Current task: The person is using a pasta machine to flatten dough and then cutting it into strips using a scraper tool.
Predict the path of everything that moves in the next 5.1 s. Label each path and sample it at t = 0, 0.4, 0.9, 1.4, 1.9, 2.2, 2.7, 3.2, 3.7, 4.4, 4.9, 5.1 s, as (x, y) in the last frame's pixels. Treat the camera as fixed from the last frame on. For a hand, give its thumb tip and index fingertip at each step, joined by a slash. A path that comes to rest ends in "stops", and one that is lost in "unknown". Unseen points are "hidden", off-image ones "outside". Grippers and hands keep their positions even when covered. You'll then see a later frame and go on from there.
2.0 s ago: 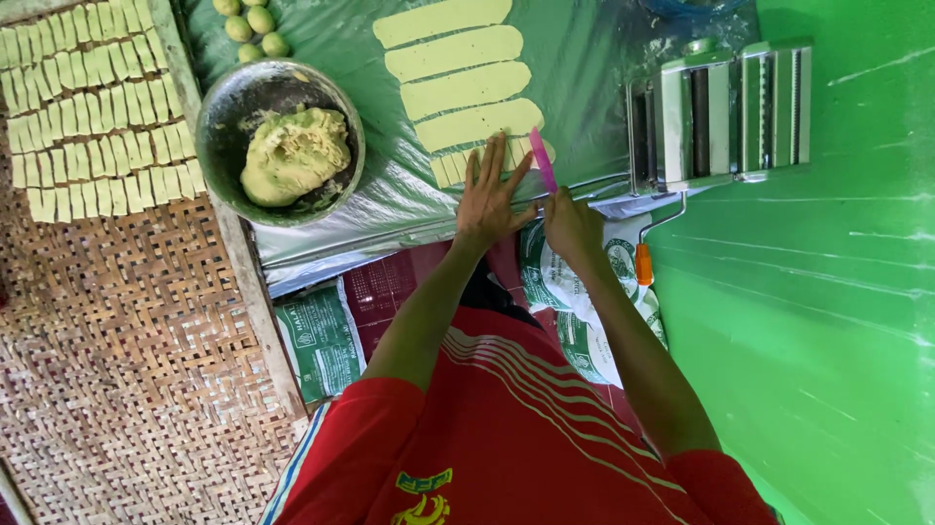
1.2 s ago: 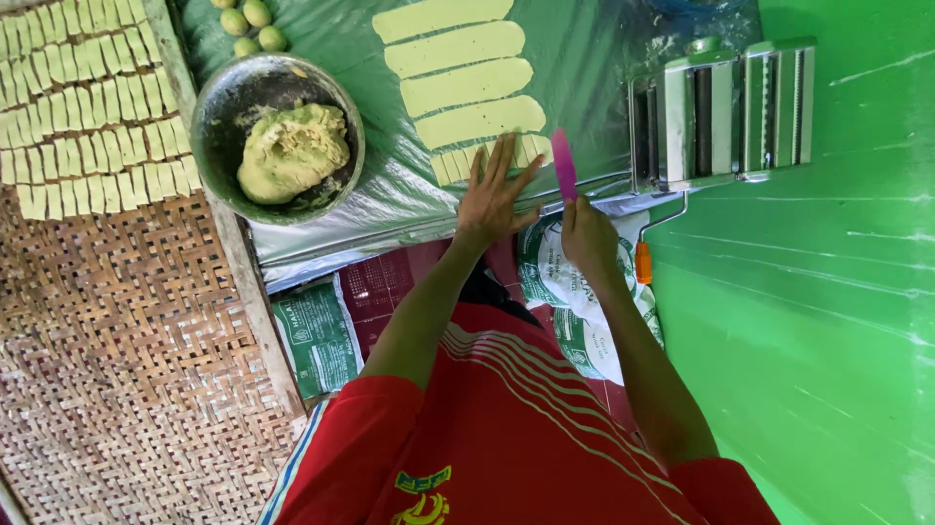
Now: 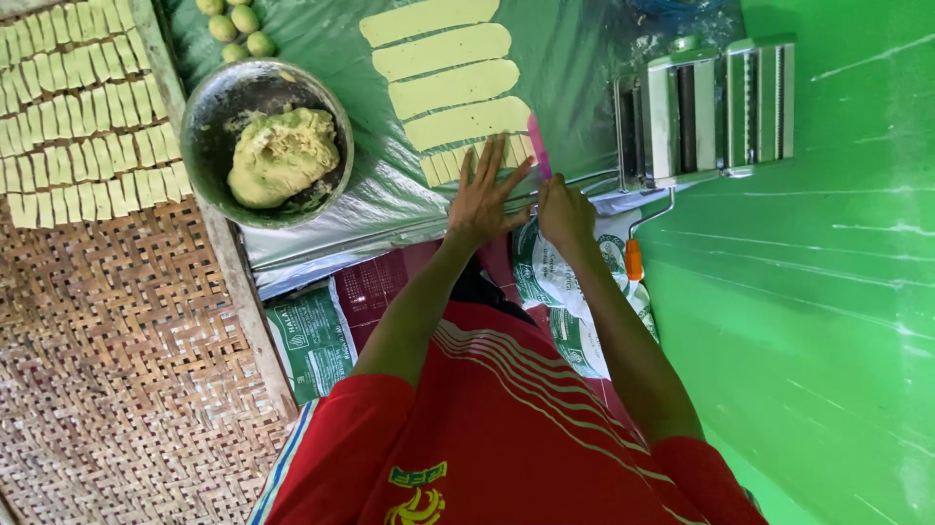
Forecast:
pink plastic scraper: (539, 150) (556, 145) (600, 170) (611, 242) (535, 226) (462, 209) (447, 230) (423, 166) (408, 150) (416, 166) (428, 182) (424, 183)
small rounded dough scrap: (540, 148) (540, 148) (540, 148) (451, 165) (364, 182) hidden hidden hidden hidden hidden hidden hidden
thin dough scrap: hidden hidden hidden hidden (411, 140) (411, 140) (411, 140) (411, 140) (411, 140) (408, 145) (403, 164) (402, 170)
left hand: (534, 209)/(537, 157) (536, 207)/(536, 155) (523, 184)/(520, 147) (566, 139)/(568, 135) (390, 176)/(390, 167) (294, 161)/(296, 154) (275, 152)/(273, 150) (262, 167)/(253, 123) (399, 185)/(401, 173) (410, 162)/(402, 143) (405, 159)/(400, 141) (399, 164)/(399, 143)
right hand: (543, 183)/(550, 194) (557, 177)/(564, 188) (585, 205)/(577, 217) (597, 271)/(589, 287) (533, 255)/(533, 274) (465, 239)/(474, 258) (446, 264)/(452, 282) (432, 199)/(439, 194) (416, 187)/(427, 186) (427, 200)/(439, 205) (438, 216)/(451, 220) (435, 219)/(442, 231)

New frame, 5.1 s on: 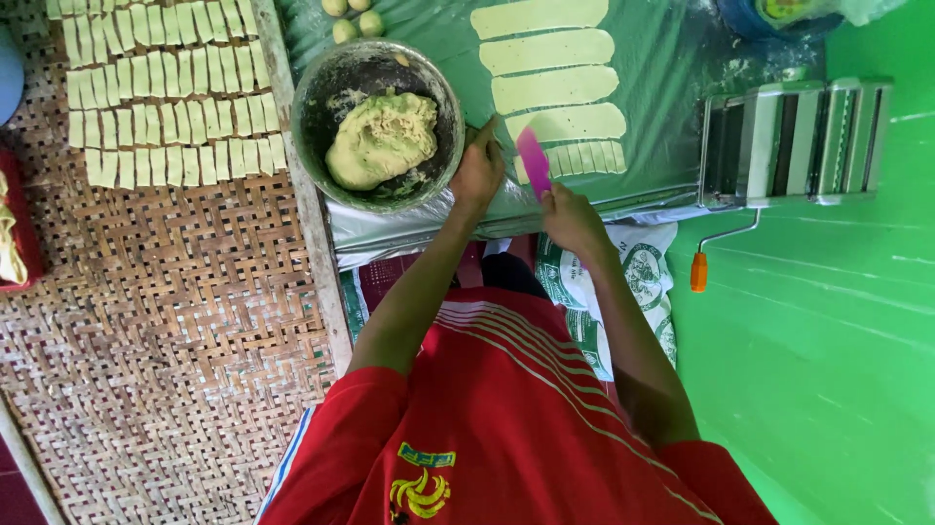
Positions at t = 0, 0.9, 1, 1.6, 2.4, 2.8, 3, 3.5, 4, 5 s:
pink plastic scraper: (535, 165) (575, 141) (572, 135) (534, 137) (528, 134) (526, 135) (524, 136) (526, 151) (531, 164) (534, 135)
left hand: (495, 143)/(497, 123) (391, 127)/(395, 120) (374, 114)/(378, 100) (376, 117)/(385, 91) (496, 158)/(504, 135) (507, 136)/(505, 119) (510, 137)/(510, 121) (511, 134)/(509, 120) (505, 135)/(503, 113) (519, 142)/(509, 123)
right hand: (543, 202)/(541, 215) (590, 174)/(583, 194) (591, 166)/(583, 185) (544, 169)/(547, 179) (533, 172)/(537, 180) (534, 169)/(537, 178) (533, 171)/(535, 180) (530, 187)/(534, 198) (537, 206)/(542, 212) (541, 168)/(541, 179)

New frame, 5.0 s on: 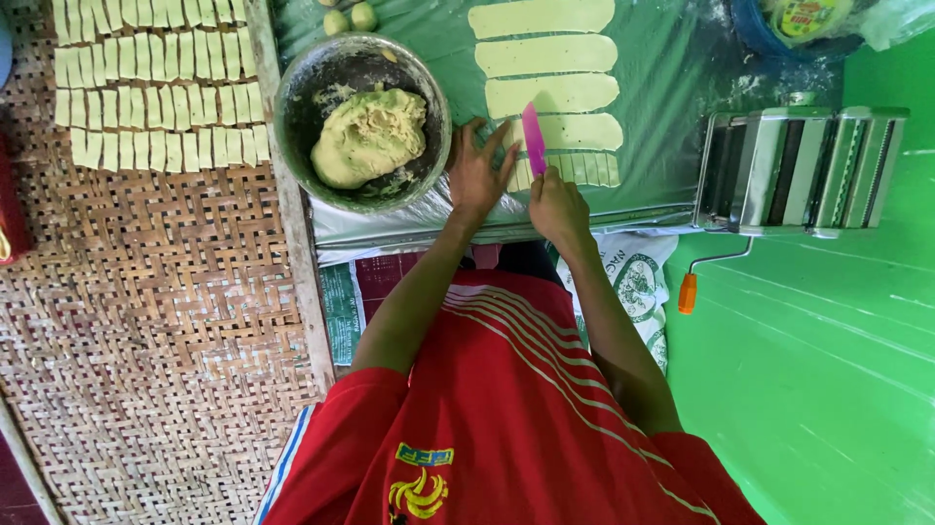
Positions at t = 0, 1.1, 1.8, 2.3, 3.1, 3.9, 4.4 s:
pink plastic scraper: (533, 141) (536, 166) (532, 143) (546, 142) (544, 161) (544, 136) (550, 141)
left hand: (518, 147)/(509, 127) (516, 149)/(519, 127) (516, 155)/(523, 138) (530, 164)/(531, 130) stops
right hand: (537, 176)/(538, 186) (535, 209)/(542, 217) (529, 185)/(536, 191) (546, 174)/(551, 187) (545, 202)/(549, 211) (542, 173)/(545, 183) (551, 174)/(553, 188)

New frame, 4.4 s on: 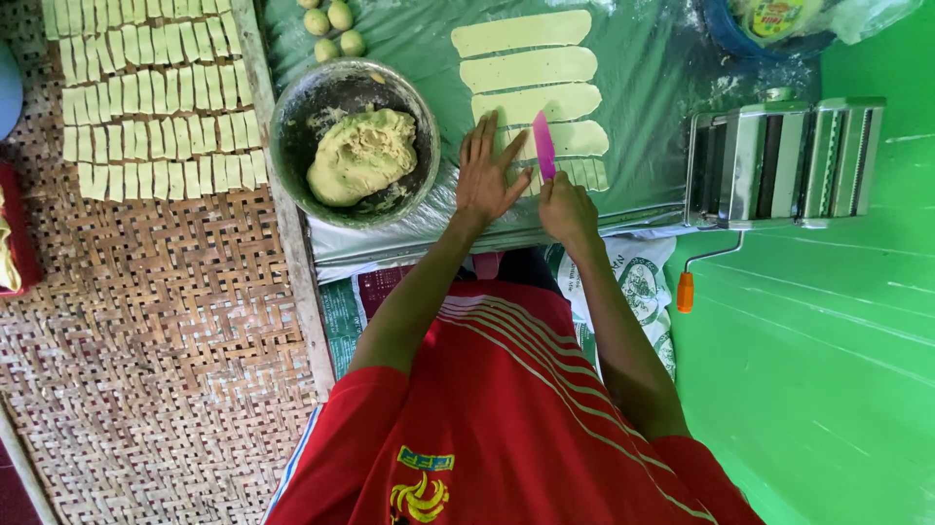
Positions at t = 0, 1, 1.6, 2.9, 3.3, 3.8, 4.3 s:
pink plastic scraper: (544, 147) (549, 177) (542, 147) (559, 173) (555, 155) (562, 146) (566, 147)
left hand: (531, 170)/(526, 134) (536, 167)/(529, 127) (536, 174)/(535, 137) (545, 180)/(541, 136) (544, 182)/(539, 136) (543, 182)/(539, 136) (556, 169)/(553, 124)
right hand: (547, 180)/(550, 193) (552, 212)/(556, 225) (542, 182)/(546, 193) (559, 207)/(565, 221) (557, 188)/(560, 202) (562, 180)/(565, 191) (569, 180)/(570, 192)

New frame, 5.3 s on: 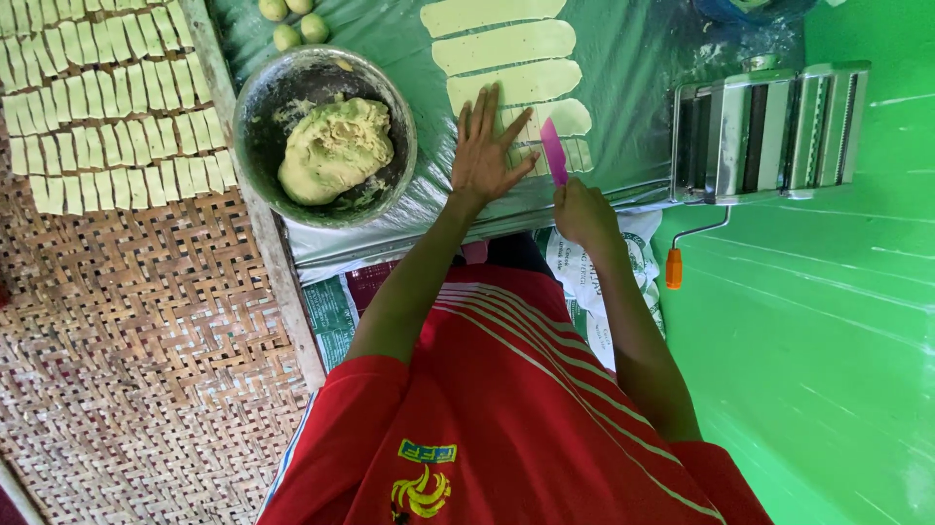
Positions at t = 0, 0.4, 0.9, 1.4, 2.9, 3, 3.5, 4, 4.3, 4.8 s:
pink plastic scraper: (554, 153) (551, 137) (554, 155) (548, 138) (557, 138) (561, 147) (557, 136) (565, 145) (566, 154) (568, 127)
left hand: (540, 151)/(531, 104) (522, 142)/(513, 102) (520, 142)/(512, 108) (521, 145)/(513, 108) (540, 133)/(541, 98) (536, 132)/(541, 100) (534, 130)/(533, 102) (526, 135)/(526, 106) (527, 135)/(525, 104) (548, 141)/(549, 107)
right hand: (560, 188)/(561, 201) (553, 171)/(555, 185) (561, 191)/(562, 202) (552, 172)/(555, 185) (561, 173)/(564, 184) (566, 182)/(567, 192) (560, 171)/(561, 182) (567, 180)/(568, 192) (571, 186)/(573, 203) (574, 158)/(573, 175)

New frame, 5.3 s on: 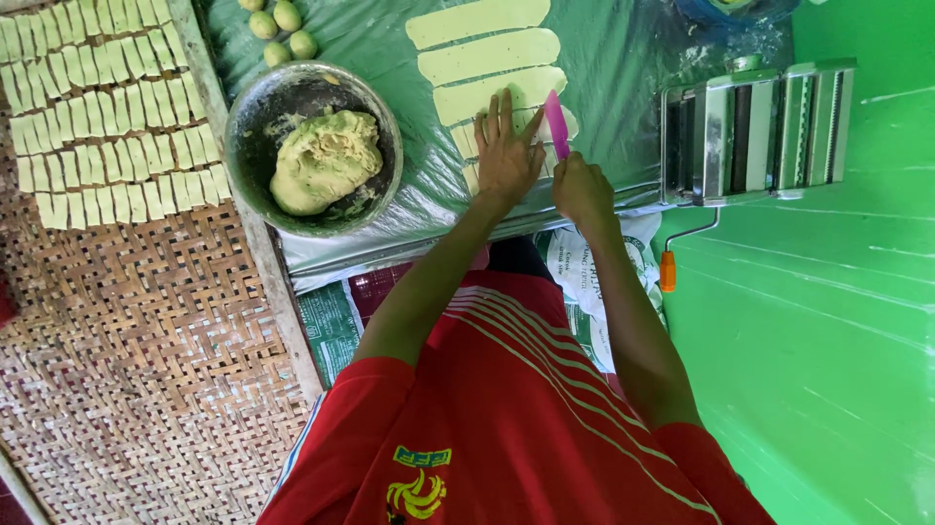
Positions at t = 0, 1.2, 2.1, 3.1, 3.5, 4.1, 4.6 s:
pink plastic scraper: (557, 127) (556, 126) (567, 125) (569, 157) (567, 136) (578, 125) (569, 123)
left hand: (540, 143)/(543, 103) (539, 140)/(540, 108) (535, 136)/(543, 110) (553, 133)/(551, 102) (551, 134)/(549, 101) (548, 134)/(548, 102) (564, 134)/(559, 99)
right hand: (562, 162)/(562, 171) (561, 161)/(562, 169) (571, 159)/(572, 171) (575, 189)/(577, 196) (567, 170)/(569, 182) (581, 161)/(583, 170) (573, 162)/(573, 167)

